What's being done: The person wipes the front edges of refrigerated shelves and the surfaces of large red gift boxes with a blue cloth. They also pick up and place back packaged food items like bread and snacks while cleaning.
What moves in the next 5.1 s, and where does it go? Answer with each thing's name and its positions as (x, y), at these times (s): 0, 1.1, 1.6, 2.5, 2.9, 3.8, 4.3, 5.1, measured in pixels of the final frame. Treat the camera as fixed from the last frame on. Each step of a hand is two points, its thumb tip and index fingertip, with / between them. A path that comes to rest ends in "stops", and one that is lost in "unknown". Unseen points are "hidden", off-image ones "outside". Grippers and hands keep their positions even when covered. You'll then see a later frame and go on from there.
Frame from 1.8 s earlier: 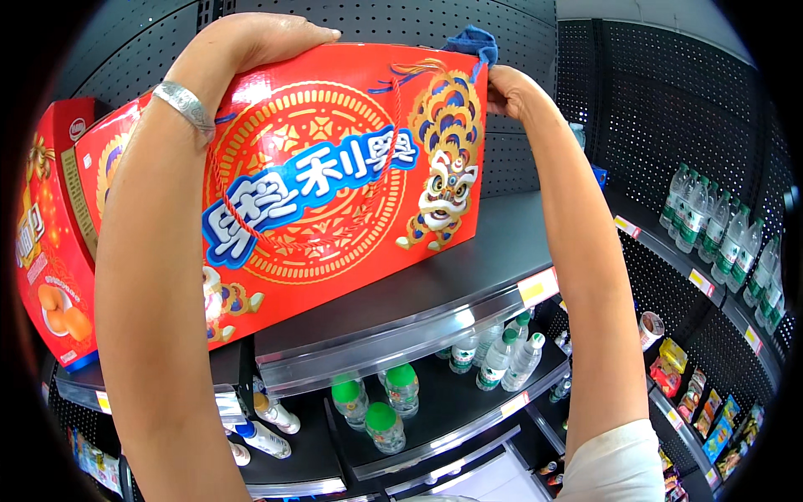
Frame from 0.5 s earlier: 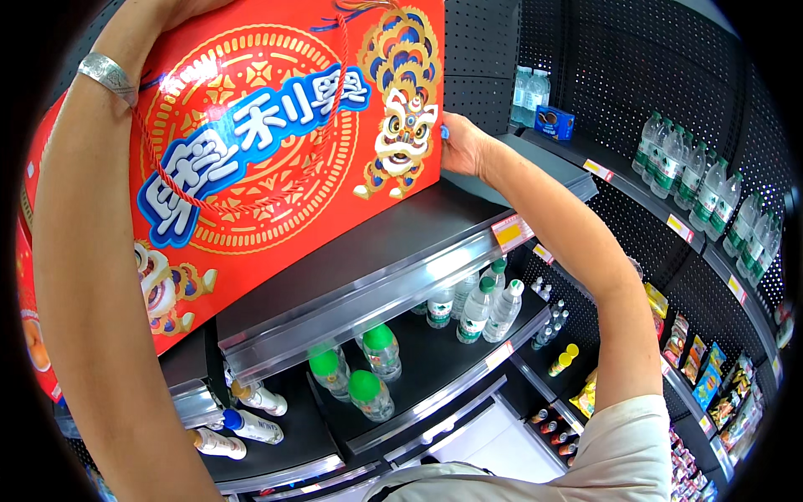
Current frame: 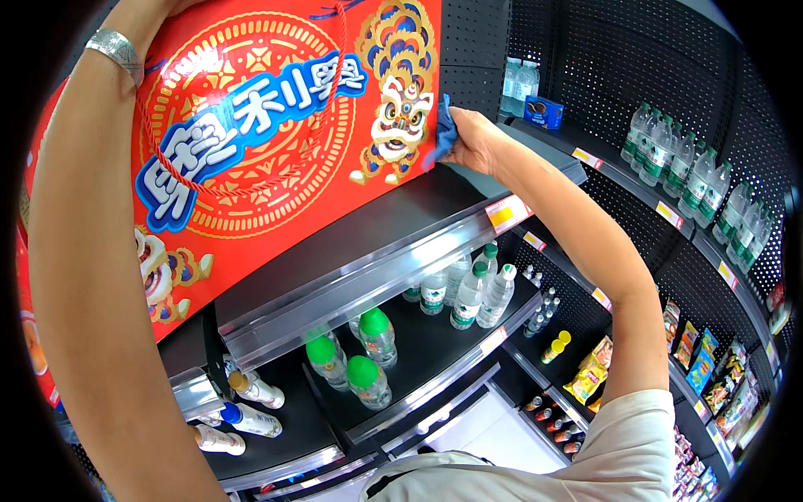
blue cleaning cloth: (443, 129) (409, 59) (410, 165) (267, 211) (221, 256) (382, 115) outside outside
red Oreo gift box with lion artwork: (245, 129) (248, 130) (250, 127) (244, 131) (245, 129) (244, 134) (231, 140) (216, 147)
left hand: outside outside outside outside/(254, 20) outside/(252, 18) outside outside/(248, 11) unknown
right hand: (439, 110)/(420, 119) (417, 62)/(415, 38) (413, 160)/(413, 137) (301, 216)/(274, 208) (270, 275)/(252, 274) (406, 121)/(396, 111) outside outside

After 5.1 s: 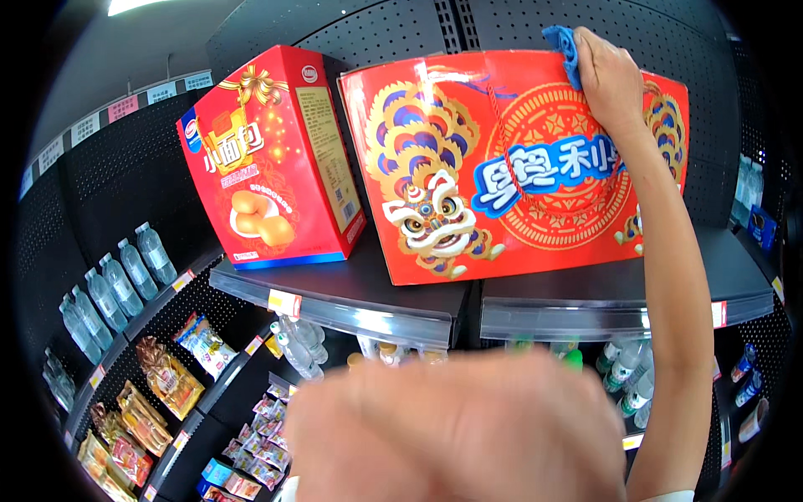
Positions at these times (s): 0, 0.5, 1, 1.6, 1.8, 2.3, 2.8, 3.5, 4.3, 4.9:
blue cleaning cloth: (565, 50) (587, 57) (588, 65) (589, 71) (588, 69) (587, 48) (585, 51) (627, 76) (497, 53) (360, 77)
red Oreo gift box with lion artwork: (540, 169) (550, 168) (545, 170) (547, 168) (548, 167) (555, 164) (557, 162) (562, 161) (556, 168) (561, 163)
left hand: (541, 477)/outside outside outside outside outside unknown
right hand: (577, 40)/(576, 38) (597, 37)/(603, 52) (597, 36)/(603, 53) (599, 36)/(604, 51) (597, 36)/(603, 51) (602, 43)/(601, 31) (595, 43)/(596, 35) (628, 35)/(622, 29) (635, 54)/(625, 56) (637, 53)/(628, 52)

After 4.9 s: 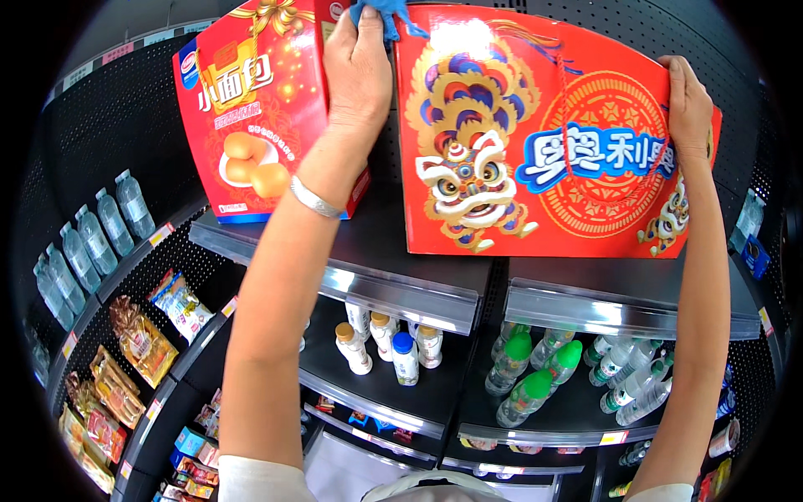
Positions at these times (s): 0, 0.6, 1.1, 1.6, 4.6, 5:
blue cleaning cloth: (386, 15) (395, 167) (359, 111) outside hidden outside
red mini-bread gift box: (261, 110) (261, 110) (261, 110) (278, 110) (258, 121) (257, 111)
left hand: (369, 11)/(384, 12) (407, 173)/(420, 163) (363, 106)/(366, 107) outside outside outside

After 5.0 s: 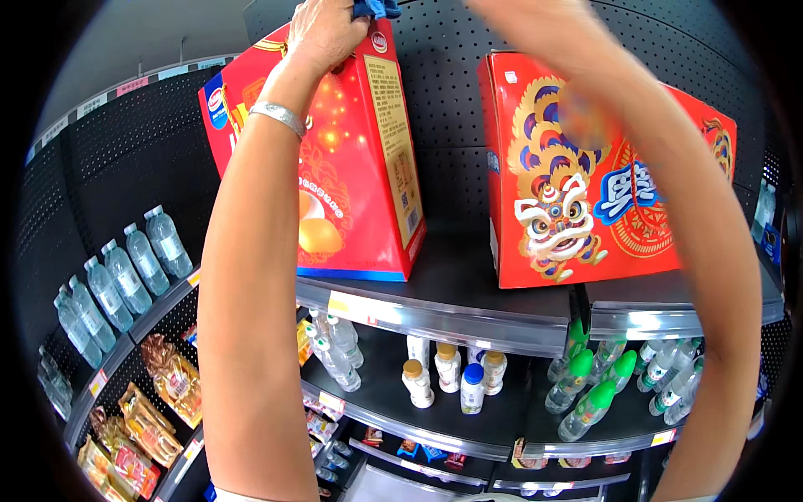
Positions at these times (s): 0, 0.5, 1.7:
blue cleaning cloth: (378, 8) (383, 24) (394, 278)
red mini-bread gift box: (320, 148) (302, 151) (319, 145)
left hand: (368, 3)/outside (364, 19)/outside (352, 3)/outside
right hand: outside (384, 17)/(391, 8) (423, 287)/(410, 261)

